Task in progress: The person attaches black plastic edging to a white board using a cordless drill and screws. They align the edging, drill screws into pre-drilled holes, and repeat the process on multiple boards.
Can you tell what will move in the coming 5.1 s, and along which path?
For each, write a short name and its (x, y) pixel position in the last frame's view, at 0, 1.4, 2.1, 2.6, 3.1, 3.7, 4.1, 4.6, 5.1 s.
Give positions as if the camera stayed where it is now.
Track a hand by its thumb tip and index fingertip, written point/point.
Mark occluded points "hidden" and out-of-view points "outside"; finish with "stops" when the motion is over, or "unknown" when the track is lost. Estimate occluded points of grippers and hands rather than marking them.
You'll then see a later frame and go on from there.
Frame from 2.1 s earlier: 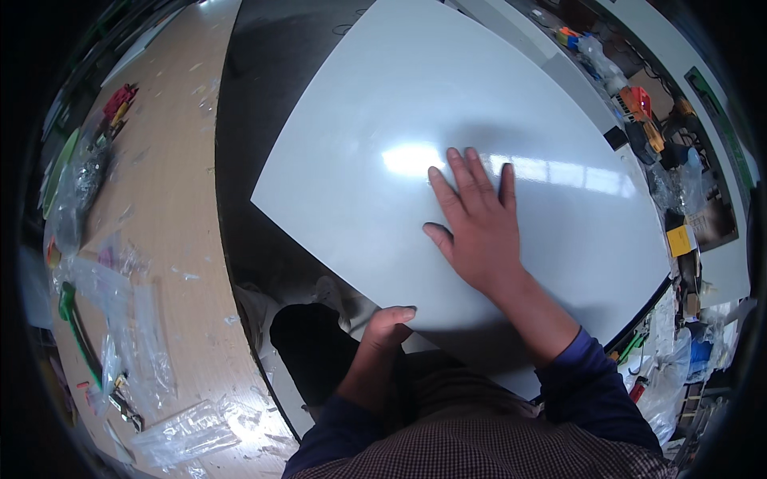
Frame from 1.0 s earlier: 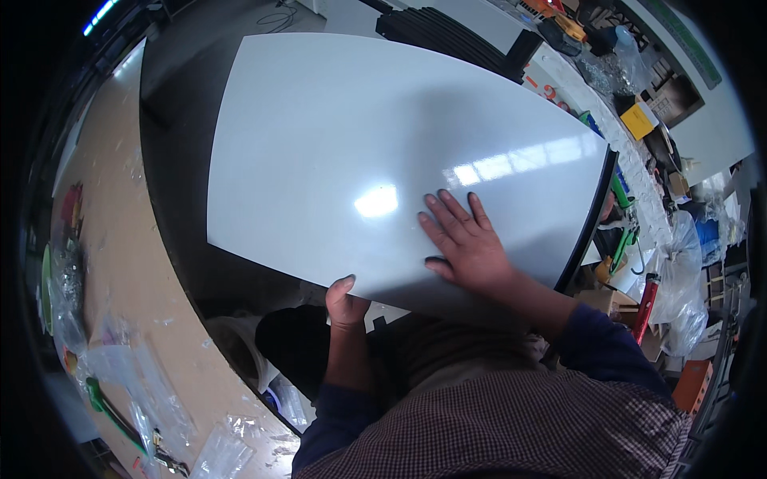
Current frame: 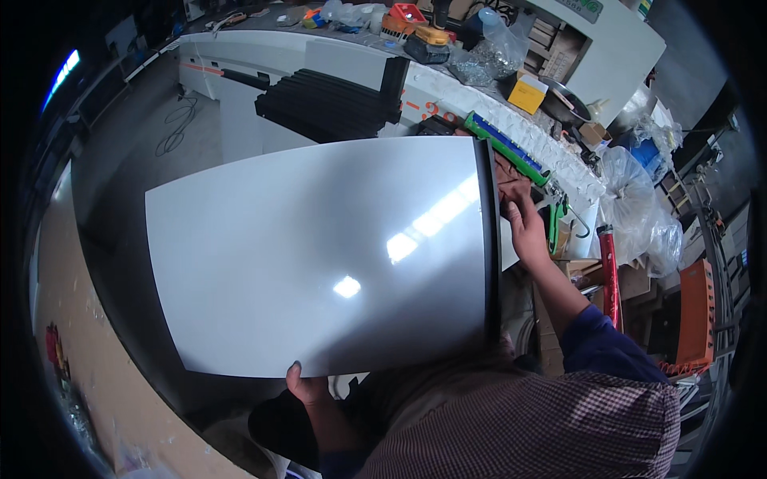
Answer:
white board with black edging: (330, 257) (299, 342) (320, 206) (308, 188) stops
left hand: (292, 366)/(299, 341) (242, 385)/(249, 363) (265, 360)/(267, 349) (271, 356)/(274, 347) (275, 352)/(278, 342) (297, 344)/(300, 336) (303, 353)/(305, 346) stops
right hand: (507, 205)/(512, 188) (319, 303)/(300, 279) (283, 154)/(302, 132) (282, 143)/(301, 119) (297, 136)/(300, 124) (626, 369)/(590, 406) (655, 419)/(628, 440) (666, 429)/(636, 447) (665, 430)/(648, 448)

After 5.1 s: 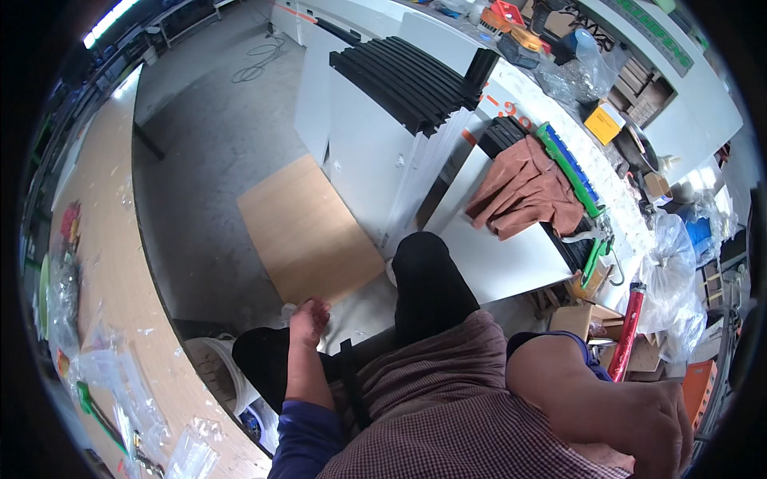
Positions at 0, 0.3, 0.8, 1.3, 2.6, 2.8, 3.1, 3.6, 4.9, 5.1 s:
white board with black edging: (314, 86) (314, 86) (314, 86) (314, 86) (301, 81) (285, 81) (251, 70) (265, 90) (225, 110) (223, 115)
left hand: (310, 300)/(315, 296) (310, 301)/(315, 297) (336, 293)/(341, 289) (204, 191)/(193, 181) (150, 235)/(126, 209) (151, 233)/(125, 210) (154, 208)/(146, 200) (182, 165)/(173, 166) (94, 256)/(119, 246) (96, 258)/(122, 251)
right hand: outside outside (576, 352)/(519, 351) (405, 298)/(396, 301) (312, 57)/(321, 57) (292, 56)/(301, 53) (267, 24)/(276, 24) outside outside (175, 104)/(173, 4)

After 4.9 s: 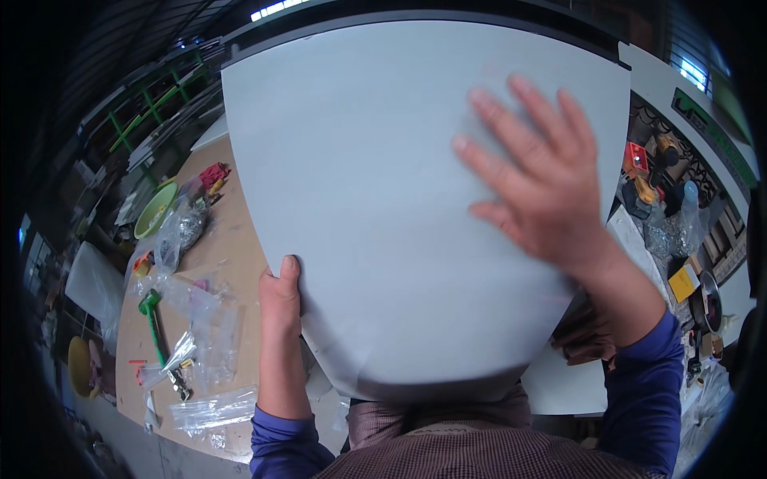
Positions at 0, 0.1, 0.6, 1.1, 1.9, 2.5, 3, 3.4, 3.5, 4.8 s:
white board with black edging: (425, 210) (417, 208) (404, 211) (391, 213) (410, 225) (416, 229) (430, 186) (474, 204) (470, 220) (426, 313)
left hand: (292, 254)/(299, 250) (290, 255)/(298, 253) (291, 259)/(299, 256) (290, 260)/(297, 259) (312, 231)/(317, 240) (322, 225)/(324, 239) (299, 197)/(309, 205) (343, 184)/(352, 185) (355, 194)/(362, 194) (402, 259)/(423, 267)
right hand: (479, 198)/(475, 134) (438, 241)/(441, 164) (431, 254)/(436, 187) (382, 255)/(366, 185) (529, 265)/(525, 254) (522, 265)/(512, 264) (548, 271)/(542, 260) (507, 312)/(514, 293) (497, 321)/(503, 306) (421, 390)/(417, 373)

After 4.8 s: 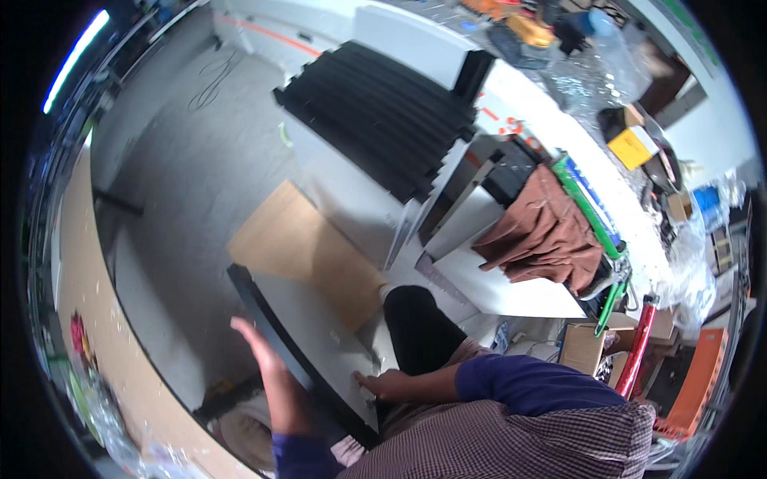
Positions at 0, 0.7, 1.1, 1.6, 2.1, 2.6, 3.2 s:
white board with black edging: (314, 347) (309, 354) (282, 364) (290, 369) (283, 369) (279, 368) (272, 364)
yellow and black cordless drill: (539, 30) (539, 30) (536, 17) (536, 59) (500, 252) (356, 300) (357, 295)
left hand: (243, 316)/(272, 296) (282, 370)/(270, 355) (277, 374)/(270, 364) (260, 388)/(255, 382) (239, 376)/(235, 370) (230, 388)/(222, 386) (226, 397)/(217, 395)
right hand: (375, 391)/(359, 374) (529, 90)/(537, 74) outside/(533, 1) unknown

